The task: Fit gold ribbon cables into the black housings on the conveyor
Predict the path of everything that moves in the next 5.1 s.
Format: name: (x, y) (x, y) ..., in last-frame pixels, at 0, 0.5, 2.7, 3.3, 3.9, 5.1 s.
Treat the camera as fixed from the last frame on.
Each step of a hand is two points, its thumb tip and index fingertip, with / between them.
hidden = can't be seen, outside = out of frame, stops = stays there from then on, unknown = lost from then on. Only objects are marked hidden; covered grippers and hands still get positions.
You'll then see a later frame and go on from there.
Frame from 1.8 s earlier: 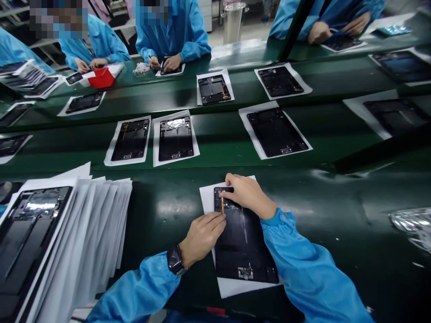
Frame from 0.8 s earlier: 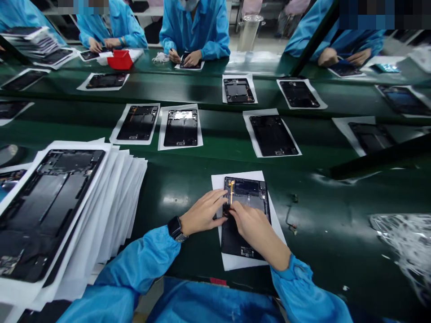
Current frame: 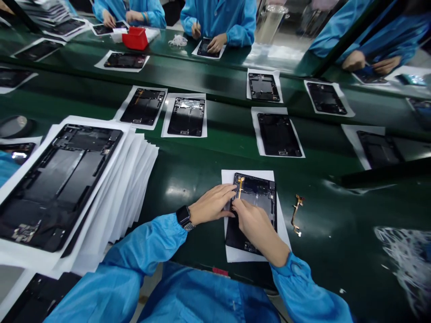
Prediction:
black tablet housing on white sheet: (187, 117) (187, 117) (241, 215) (243, 218) stops
gold ribbon cable: (240, 189) (241, 190) (204, 97) stops
gold ribbon cable: (296, 214) (296, 214) (333, 263) (235, 189) (230, 186) (230, 190)
left hand: (236, 218)/(240, 196) (236, 218)/(240, 195) (265, 266)/(256, 260) (228, 199)/(232, 193) (229, 202)/(233, 198) (230, 207)/(234, 204)
right hand: (241, 209)/(234, 210) (242, 208)/(234, 207) (360, 280)/(344, 264) (239, 181)/(238, 183) (230, 181)/(236, 172) (232, 181)/(239, 173)

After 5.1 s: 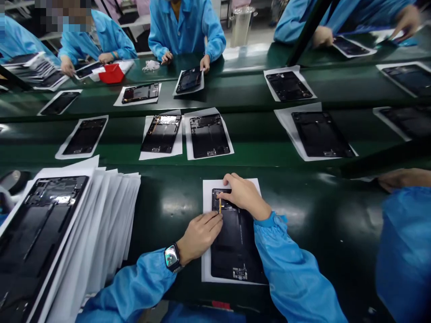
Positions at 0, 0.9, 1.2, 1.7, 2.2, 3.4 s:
gold ribbon cable: (220, 205) (216, 212) (214, 212) (211, 216) (196, 219) (180, 227)
left hand: (219, 227)/(224, 222) (220, 235)/(222, 225) (215, 231)/(220, 226) (214, 238)/(219, 232) (216, 241)/(219, 210) (215, 242)/(217, 215)
right hand: (220, 196)/(225, 186) (235, 200)/(230, 201) (235, 217)/(237, 221) (231, 226)/(228, 224) (221, 232)/(219, 235) (214, 230)/(215, 234)

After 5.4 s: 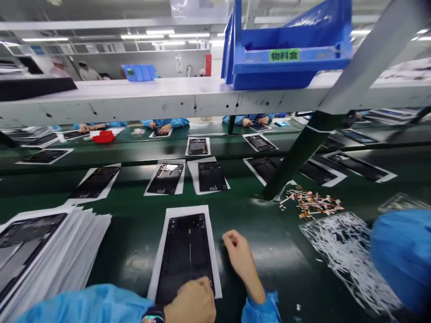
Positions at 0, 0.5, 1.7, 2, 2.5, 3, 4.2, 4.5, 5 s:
black tablet housing on white sheet: (186, 256) (193, 262) (190, 255) stops
gold ribbon cable: hidden hidden hidden (205, 235) (197, 231) (198, 234) (198, 236) (197, 239) (202, 240)
left hand: (201, 299)/(200, 297) (188, 215)/(187, 216) (194, 218)/(195, 222) (205, 227)/(208, 229) (197, 228)/(199, 230) (198, 229)/(200, 232) (198, 231)/(202, 232) (198, 233)/(202, 233) (202, 240)/(207, 238)
right hand: (224, 235)/(224, 242) (229, 279)/(225, 280) (271, 218)/(273, 225) (208, 247)/(207, 251) (200, 236)/(200, 233) (202, 236)/(202, 238) (203, 234)/(203, 237) (202, 239)/(202, 241) (214, 232)/(215, 239)

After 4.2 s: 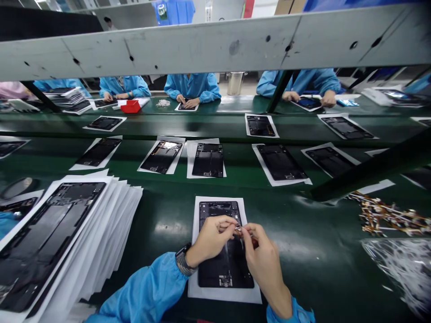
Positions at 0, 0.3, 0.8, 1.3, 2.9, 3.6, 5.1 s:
gold ribbon cable: (236, 230) (235, 232) (241, 235) (239, 229) (232, 221) (237, 227) (217, 211)
left hand: (239, 226)/(241, 226) (238, 227)/(241, 227) (242, 235)/(247, 234) (240, 224)/(235, 227) (232, 217)/(229, 218) (236, 221)/(234, 223) (215, 205)/(208, 198)
right hand: (244, 230)/(242, 231) (241, 234)/(239, 235) (259, 231)/(257, 237) (282, 241)/(279, 238) (361, 239)/(364, 235) (244, 234)/(242, 243) (328, 238)/(329, 231)

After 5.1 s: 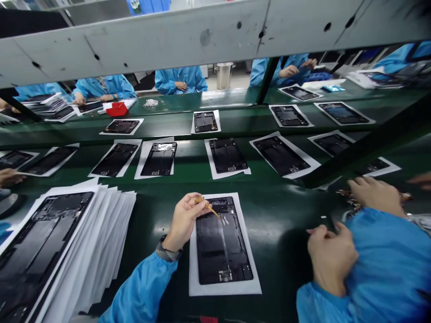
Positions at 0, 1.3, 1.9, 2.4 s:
gold ribbon cable: (210, 208) (224, 218) (230, 226) (230, 223)
left hand: (207, 203)/(201, 196) (222, 220)/(230, 224) (232, 226)/(227, 216) (229, 236)/(224, 223)
right hand: (320, 223)/(321, 216) (228, 223)/(228, 225) (231, 231)/(233, 225) (232, 230)/(231, 242)

